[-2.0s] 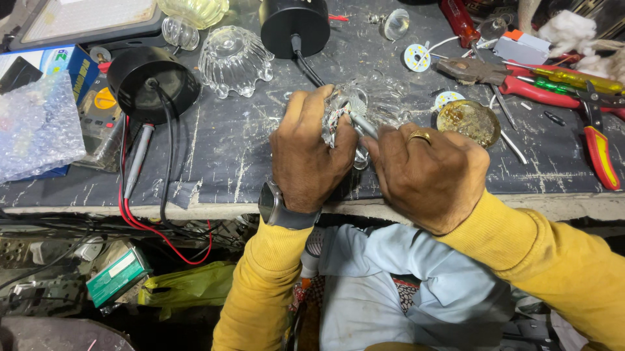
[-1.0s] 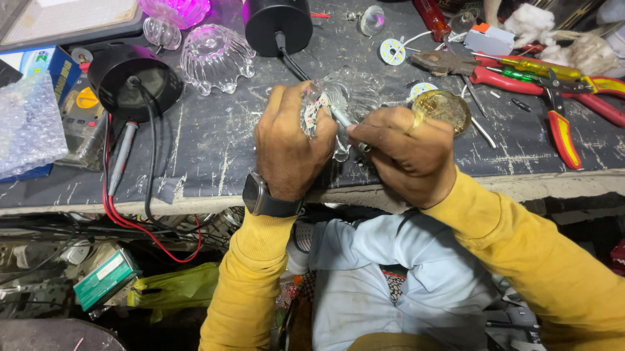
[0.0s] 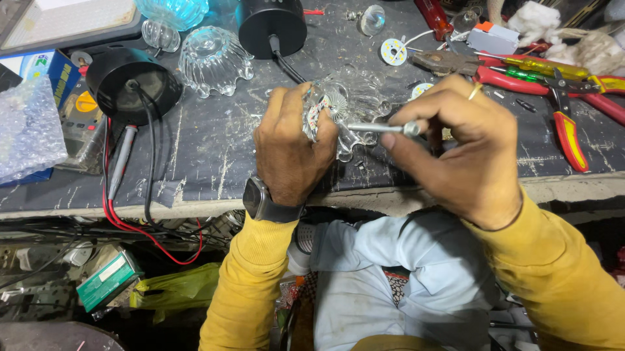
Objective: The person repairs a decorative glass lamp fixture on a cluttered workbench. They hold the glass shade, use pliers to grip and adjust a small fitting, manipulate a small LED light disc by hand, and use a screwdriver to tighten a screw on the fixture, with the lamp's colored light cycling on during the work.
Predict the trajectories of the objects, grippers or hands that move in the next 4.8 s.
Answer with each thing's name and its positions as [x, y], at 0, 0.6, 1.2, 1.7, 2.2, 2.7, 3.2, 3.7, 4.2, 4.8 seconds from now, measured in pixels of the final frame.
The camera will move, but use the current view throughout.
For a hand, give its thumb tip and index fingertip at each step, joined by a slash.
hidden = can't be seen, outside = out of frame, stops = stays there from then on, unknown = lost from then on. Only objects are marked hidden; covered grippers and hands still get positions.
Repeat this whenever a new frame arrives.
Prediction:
silver socket wrench: [383, 128] [364, 126] [474, 76] [526, 118] stops
yellow-handled screwdriver: [542, 65] [542, 65] [542, 65] [542, 65] [532, 43] [375, 138] [372, 133] [370, 134] [362, 144] [354, 155]
left hand: [323, 113]/[311, 84] [325, 115]/[307, 74] [319, 120]/[306, 71] [320, 118]/[306, 68] [324, 117]/[312, 70] [323, 115]/[312, 70] [324, 114]/[315, 69] [326, 116]/[317, 74] [319, 106]/[302, 83] [316, 109]/[306, 86]
right hand: [389, 134]/[399, 117] [372, 138]/[367, 116] [482, 95]/[493, 72] [548, 75]/[556, 70] [534, 65]/[541, 45] [377, 156]/[376, 134] [375, 153]/[375, 131] [367, 153]/[367, 129] [348, 161]/[351, 137] [326, 171]/[344, 169]

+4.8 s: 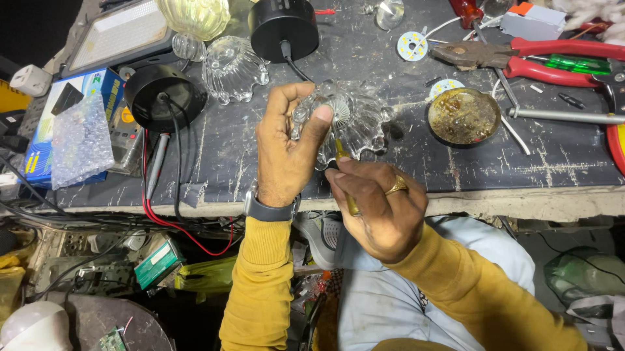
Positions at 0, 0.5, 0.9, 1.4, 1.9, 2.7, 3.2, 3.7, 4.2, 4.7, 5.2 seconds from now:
silver socket wrench: [566, 116] [566, 116] [566, 116] [566, 116] [566, 116] [425, 126] [339, 116] [333, 113] [343, 111] [335, 115] [339, 110]
yellow-handled screwdriver: [344, 166] [346, 157] [311, 145] [283, 139] [283, 137] [288, 132] [271, 145] [254, 158] [258, 156] [264, 152] [272, 146]
clear fluted glass lamp shade: [344, 117] [346, 109] [345, 105] [333, 110] [333, 111] [339, 107] [335, 103] [335, 91] stops
left hand: [322, 112]/[312, 90] [324, 143]/[316, 79] [330, 123]/[321, 114] [312, 115]/[303, 113] [311, 114]/[301, 115] [317, 108]/[309, 110] [318, 108]/[310, 104] [323, 108]/[316, 97] [322, 105]/[315, 95] stops
right hand: [330, 176]/[343, 176] [319, 171]/[342, 150] [307, 202]/[344, 139] [513, 168]/[535, 152] [564, 159]/[571, 147] [463, 148]/[468, 129] [357, 131]/[350, 120] [333, 129]/[357, 133] [340, 130]/[373, 127] [336, 139]/[367, 133] [345, 129]/[363, 127]

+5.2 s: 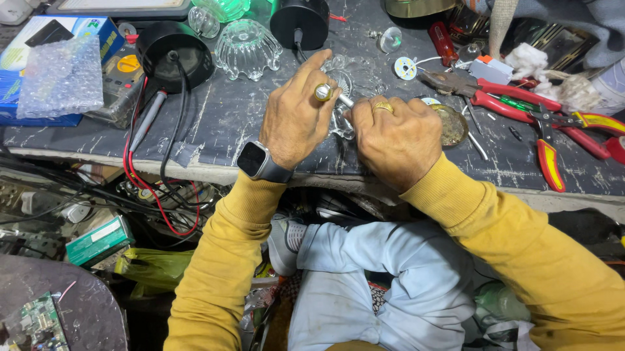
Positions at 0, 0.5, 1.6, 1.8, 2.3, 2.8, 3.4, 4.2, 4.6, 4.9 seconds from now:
silver socket wrench: [348, 101] [357, 109] [349, 108] [348, 107] [369, 106] [515, 141] [509, 143] stops
yellow-handled screwdriver: [322, 93] [322, 84] [323, 84] [316, 88] [311, 91] [310, 94] [313, 94] [318, 78] [316, 76] [312, 71]
small black bit: [516, 134] [516, 134] [516, 134] [516, 134] [516, 134] hidden hidden [348, 101] [340, 94] [336, 94]
left hand: [336, 94]/[327, 86] [343, 88]/[331, 82] [340, 89]/[335, 81] [336, 92]/[331, 88] [335, 91]/[329, 88] [338, 92]/[327, 89] [336, 91]/[326, 92] [337, 88]/[331, 72] [337, 85]/[329, 83] [337, 80]/[328, 81]
right hand: [350, 118]/[366, 119] [348, 124]/[374, 109] [345, 119]/[351, 113] [346, 129]/[350, 105] [384, 125]/[392, 116] [535, 141]/[545, 140] [522, 146]/[528, 136] [352, 107]/[354, 100] [347, 100]/[351, 95] [348, 103]/[347, 98]

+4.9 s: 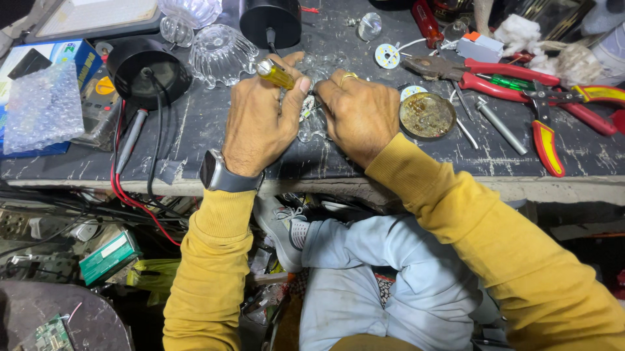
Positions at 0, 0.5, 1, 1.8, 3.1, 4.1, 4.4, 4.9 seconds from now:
silver socket wrench: [501, 127] [501, 127] [501, 127] [501, 127] [501, 127] [501, 127] [491, 124] [374, 127]
yellow-handled screwdriver: [278, 75] [262, 70] [179, 7] [295, 64] [282, 75] [293, 91] [293, 89] [309, 82]
white multicolor LED disc: [308, 106] [303, 111] [305, 107] [301, 111] hidden [295, 114] stops
clear fluted glass lamp shade: [315, 96] [310, 102] [308, 98] [307, 106] [309, 102] [306, 108] [307, 107] [315, 100]
left hand: [305, 81]/[298, 83] [294, 85]/[285, 95] [254, 53]/[258, 30] [298, 97]/[288, 70] [290, 94]/[279, 77] [286, 100]/[269, 77] [286, 99]/[271, 73] [295, 92]/[281, 62]
right hand: [325, 101]/[323, 97] [324, 108]/[315, 95] [319, 94]/[328, 77] [310, 93]/[314, 83] [323, 139]/[308, 96] [422, 151]/[433, 118] [501, 143]/[515, 134] [404, 143]/[409, 125]

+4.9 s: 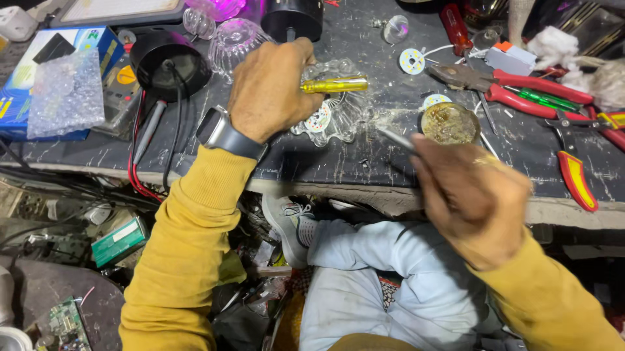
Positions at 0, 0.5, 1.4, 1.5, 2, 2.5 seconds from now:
silver socket wrench: [398, 138] [333, 106] [342, 100] [335, 99] hidden hidden
yellow-handled screwdriver: [332, 85] [345, 85] [356, 83] [354, 80] [361, 65] [350, 54]
left hand: [316, 94]/[305, 62] [314, 85]/[309, 63] [319, 88]/[318, 64] [315, 87]/[314, 69] [337, 81]/[321, 69] [330, 76]/[320, 76]
right hand: [428, 157]/[435, 139] [354, 126]/[348, 108] [371, 123]/[348, 98] [365, 128]/[344, 98] [361, 118]/[358, 103] [365, 114]/[369, 103]

